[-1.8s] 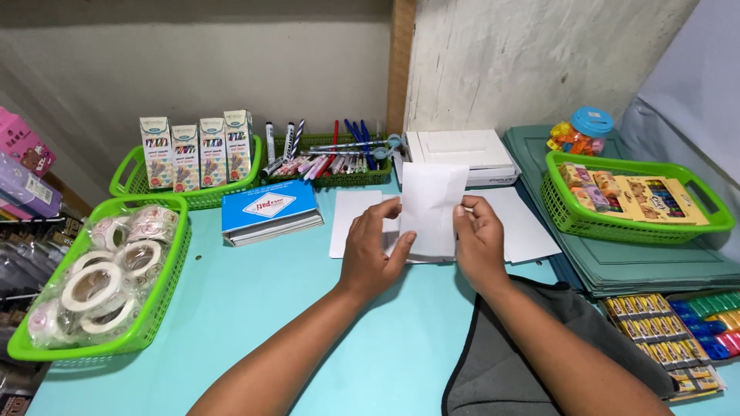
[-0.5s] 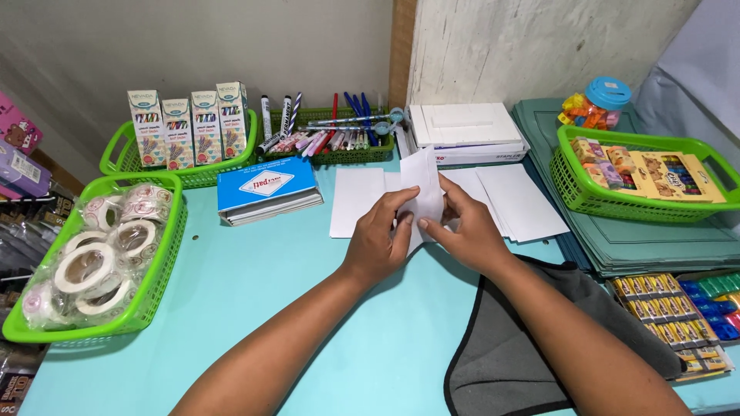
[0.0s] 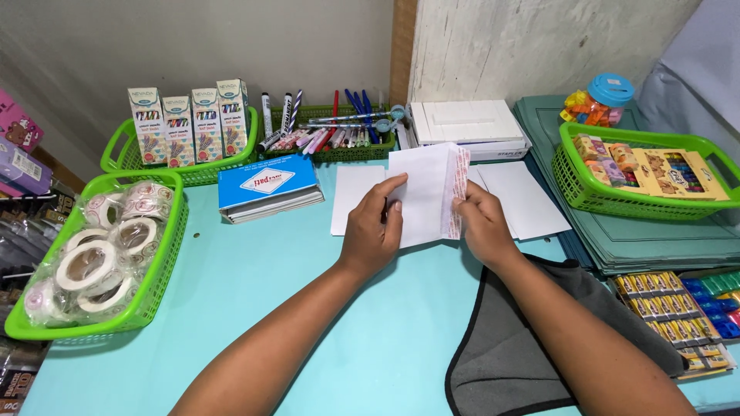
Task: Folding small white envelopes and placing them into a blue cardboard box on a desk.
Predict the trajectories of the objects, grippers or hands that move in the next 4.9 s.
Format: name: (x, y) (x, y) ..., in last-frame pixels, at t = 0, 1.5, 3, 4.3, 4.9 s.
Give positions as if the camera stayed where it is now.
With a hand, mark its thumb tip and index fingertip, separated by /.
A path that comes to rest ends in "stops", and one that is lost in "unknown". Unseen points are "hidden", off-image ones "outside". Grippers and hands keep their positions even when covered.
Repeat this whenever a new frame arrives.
small white envelope: (425, 194) (427, 204) (285, 219) (292, 235) (276, 218)
left hand: (399, 206)/(404, 177) (412, 215)/(411, 194) (271, 234)/(273, 237) (291, 250)/(290, 252) (283, 229)/(280, 232)
right hand: (456, 202)/(439, 192) (453, 211)/(439, 181) (442, 207)/(452, 177) stops

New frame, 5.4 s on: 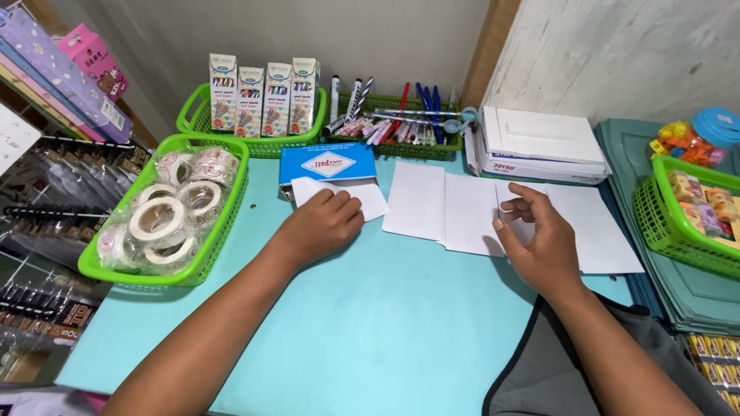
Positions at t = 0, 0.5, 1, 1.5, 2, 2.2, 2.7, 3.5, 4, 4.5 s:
small white envelope: (594, 230) (594, 230) (594, 230) (594, 230) (594, 230) (581, 225) (579, 225) (587, 220) (457, 200) (421, 214)
left hand: (346, 223)/(345, 219) (344, 224)/(341, 222) (328, 194)/(333, 184) (330, 189)/(329, 185) (374, 220)/(372, 195) (386, 196)/(374, 177) (392, 200)/(386, 183) (398, 202)/(392, 186) (419, 210)/(422, 204) (420, 213)/(425, 210)
right hand: (499, 223)/(512, 190) (496, 223)/(509, 189) (496, 222)/(509, 187) (511, 221)/(524, 191) (545, 234)/(569, 221) (546, 236)/(563, 219) (567, 221)/(570, 211) (606, 180)/(604, 179) (488, 187)/(485, 179) (420, 225)/(441, 177)

